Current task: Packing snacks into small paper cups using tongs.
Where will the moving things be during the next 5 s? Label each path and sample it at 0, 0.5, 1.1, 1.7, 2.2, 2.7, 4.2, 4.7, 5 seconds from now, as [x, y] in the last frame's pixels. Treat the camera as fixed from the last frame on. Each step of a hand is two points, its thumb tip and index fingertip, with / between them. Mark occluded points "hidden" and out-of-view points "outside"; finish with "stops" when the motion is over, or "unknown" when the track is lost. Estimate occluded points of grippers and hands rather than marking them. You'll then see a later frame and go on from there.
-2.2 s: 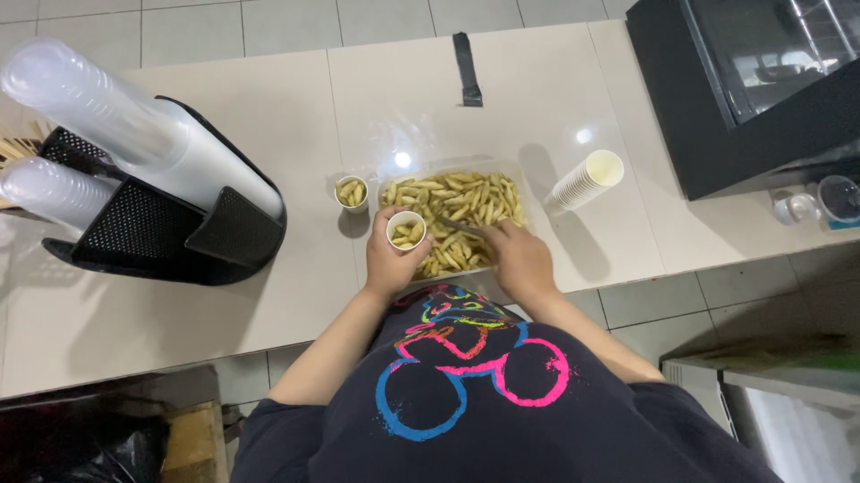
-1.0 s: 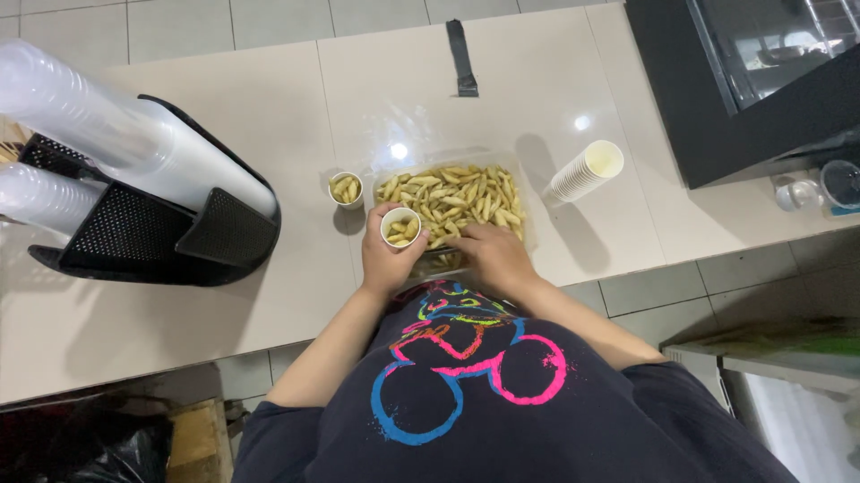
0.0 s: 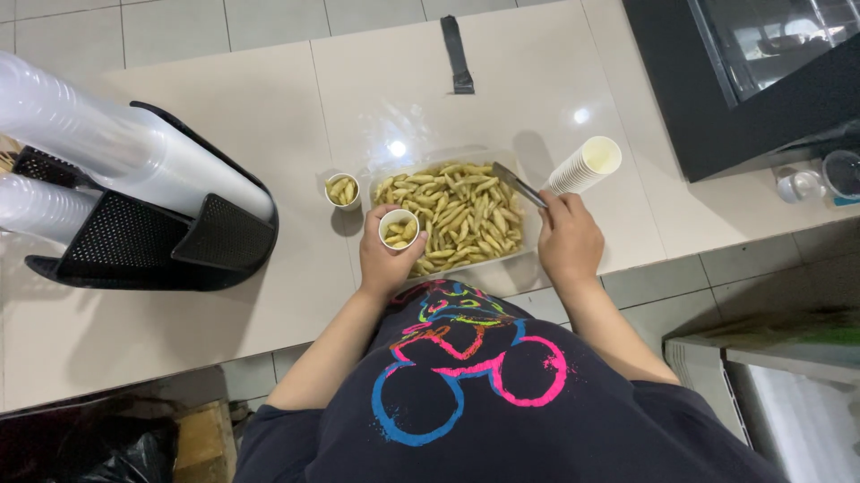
metal tongs: [524, 189] [466, 236] [490, 213] [504, 184] [497, 203] [463, 238] [475, 201] [464, 213] [511, 195]
right hand: [541, 212]/[540, 195] [494, 256]/[480, 237] [512, 240]/[503, 220] [523, 208]/[520, 189] [520, 234]/[511, 211] [501, 257]/[484, 237] [506, 223]/[501, 206] [494, 234]/[485, 213] [526, 218]/[526, 198]

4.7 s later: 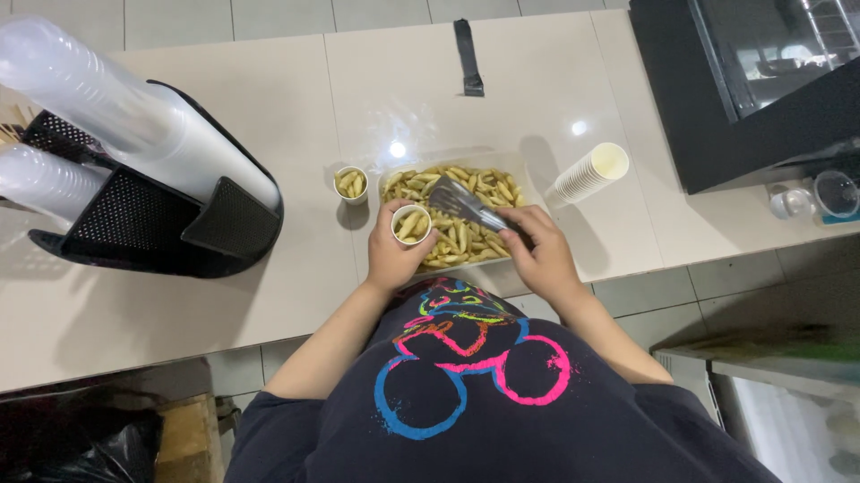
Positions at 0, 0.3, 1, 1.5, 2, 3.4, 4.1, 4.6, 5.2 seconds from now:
metal tongs: [476, 211] [521, 196] [498, 235] [498, 252] [480, 259] [507, 211] [451, 249] [500, 209] [463, 249]
right hand: [504, 233]/[497, 212] [535, 219]/[535, 200] [525, 242]/[517, 225] [528, 247]/[514, 238] [494, 261]/[489, 252] [519, 227]/[530, 221] [459, 264]/[458, 251] [510, 225]/[515, 216] [472, 260]/[474, 248]

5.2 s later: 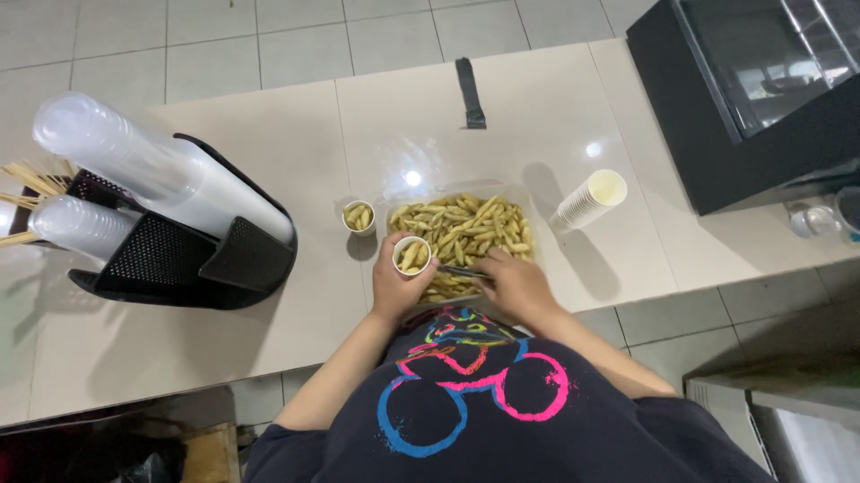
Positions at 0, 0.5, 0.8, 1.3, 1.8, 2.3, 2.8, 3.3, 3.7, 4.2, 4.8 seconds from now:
metal tongs: [465, 272] [479, 237] [509, 235] [509, 213] [469, 268] [485, 225] [475, 225] [476, 227] [489, 244] [471, 246] [522, 231]
right hand: [474, 282]/[475, 271] [494, 261]/[498, 253] [522, 254]/[525, 247] [521, 228]/[523, 218] [491, 277]/[483, 262] [506, 241]/[501, 224] [501, 240]/[487, 221] [502, 244]/[490, 228] [507, 260]/[502, 238] [487, 271]/[480, 243] [533, 251]/[534, 237]

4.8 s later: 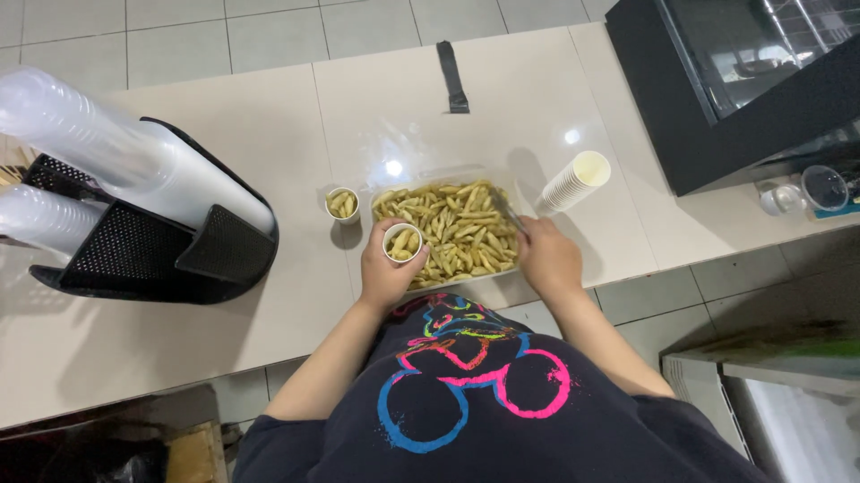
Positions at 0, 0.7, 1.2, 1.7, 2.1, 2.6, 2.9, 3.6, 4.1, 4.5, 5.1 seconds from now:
metal tongs: [511, 215] [481, 242] [451, 264] [468, 214] [459, 227] [452, 237] [461, 231] [472, 237] [489, 252] [477, 269] [453, 257]
right hand: [522, 234]/[522, 220] [493, 261]/[487, 245] [464, 277]/[455, 257] [478, 231]/[483, 221] [472, 238]/[478, 232] [478, 252]/[474, 233] [483, 250]/[478, 231] [489, 250]/[480, 235] [513, 256]/[502, 240] [503, 268]/[487, 259] [473, 268]/[459, 251]

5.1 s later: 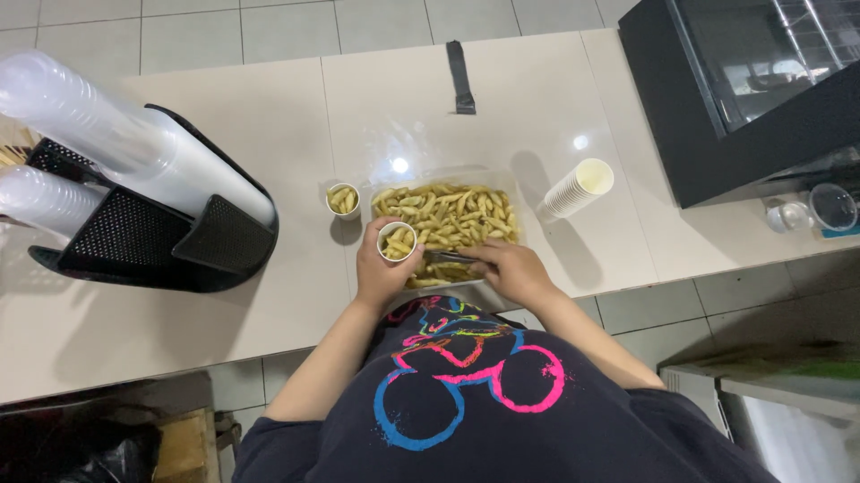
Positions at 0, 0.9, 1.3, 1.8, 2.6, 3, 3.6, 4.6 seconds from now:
metal tongs: [454, 258] [478, 203] [453, 245] [511, 202] [518, 201] [468, 225] [472, 248] [513, 210]
right hand: [473, 269]/[461, 251] [492, 224]/[490, 204] [477, 251]/[463, 240] [526, 219]/[521, 204] [529, 222]/[524, 207] [493, 249]/[481, 225] [492, 259]/[482, 240] [526, 231]/[525, 211]

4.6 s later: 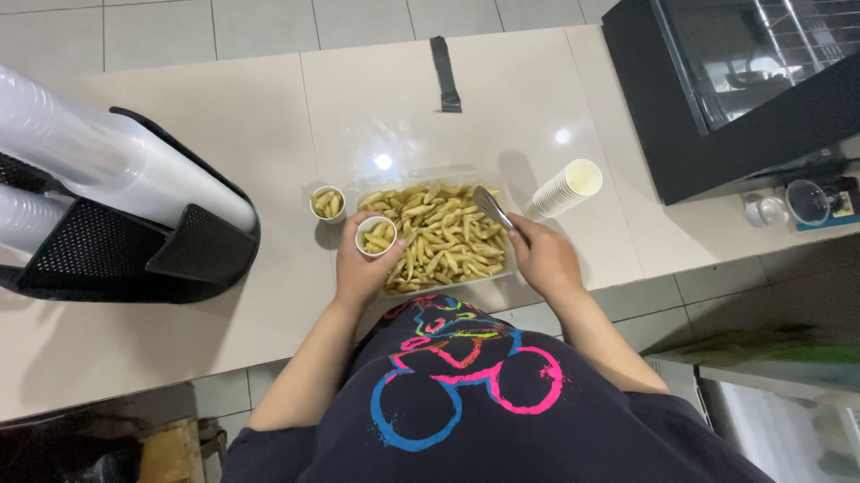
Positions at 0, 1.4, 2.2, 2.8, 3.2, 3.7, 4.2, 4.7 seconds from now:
white paper cup with snacks: [376, 236] [392, 238] [392, 241] [391, 242] [388, 240] [390, 238] [395, 239] [398, 246]
metal tongs: [499, 213] [470, 204] [437, 241] [436, 242] [435, 243] [444, 235] [438, 232] [435, 229]
left hand: [403, 243]/[378, 218] [415, 248]/[397, 219] [417, 249]/[396, 217] [417, 249]/[397, 217] [415, 250]/[397, 215] [414, 248]/[392, 212] [416, 250]/[394, 210] [418, 258]/[385, 196]
right hand: [512, 234]/[510, 215] [492, 228]/[488, 206] [458, 253]/[450, 235] [457, 256]/[449, 235] [460, 257]/[447, 244] [467, 254]/[458, 234] [457, 252]/[453, 224] [459, 242]/[449, 226]

